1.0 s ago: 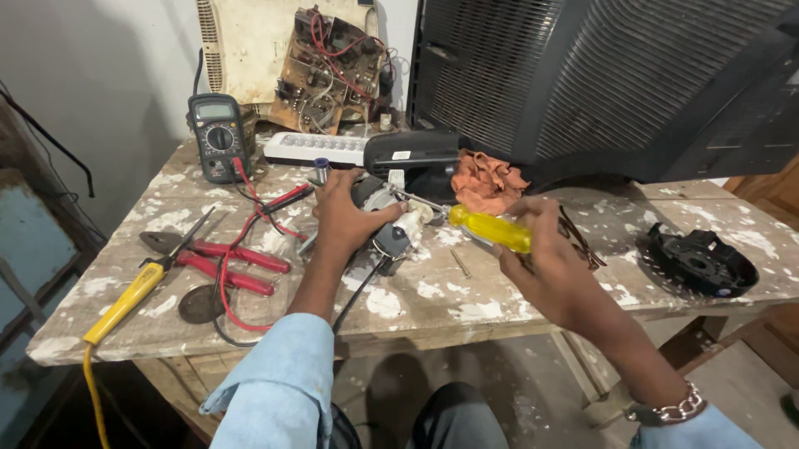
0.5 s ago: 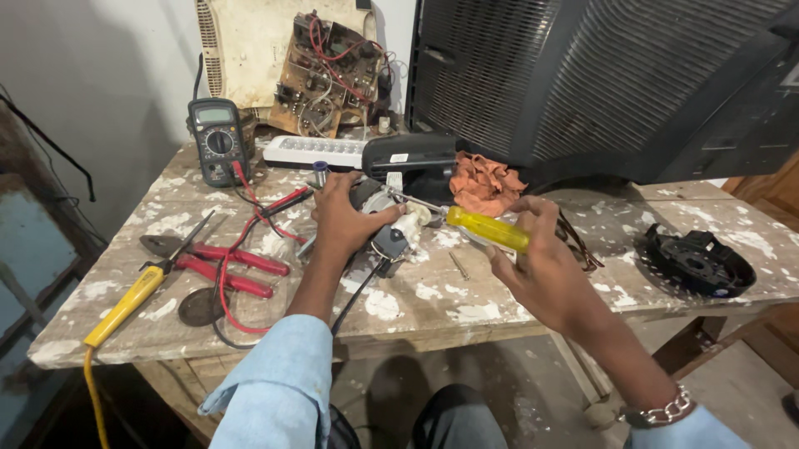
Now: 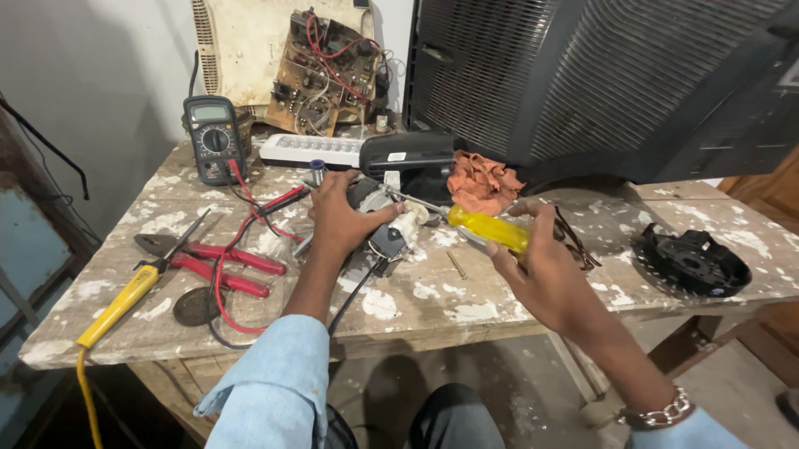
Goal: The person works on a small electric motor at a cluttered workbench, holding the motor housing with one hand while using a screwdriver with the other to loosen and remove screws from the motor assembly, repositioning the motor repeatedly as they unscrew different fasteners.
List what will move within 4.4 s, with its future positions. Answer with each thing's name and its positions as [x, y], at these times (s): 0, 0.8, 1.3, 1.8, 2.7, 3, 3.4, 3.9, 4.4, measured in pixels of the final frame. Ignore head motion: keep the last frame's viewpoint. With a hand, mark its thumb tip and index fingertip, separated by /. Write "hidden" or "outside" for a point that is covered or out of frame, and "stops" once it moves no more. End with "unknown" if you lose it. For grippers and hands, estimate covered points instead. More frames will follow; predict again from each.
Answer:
right hand: [498, 244]/[521, 219] [483, 245]/[511, 226] [480, 256]/[504, 227] [477, 260]/[501, 224] [480, 226]/[499, 240] [478, 233]/[499, 228] [482, 254]/[492, 230] [504, 219]/[525, 215] [500, 222]/[526, 205]

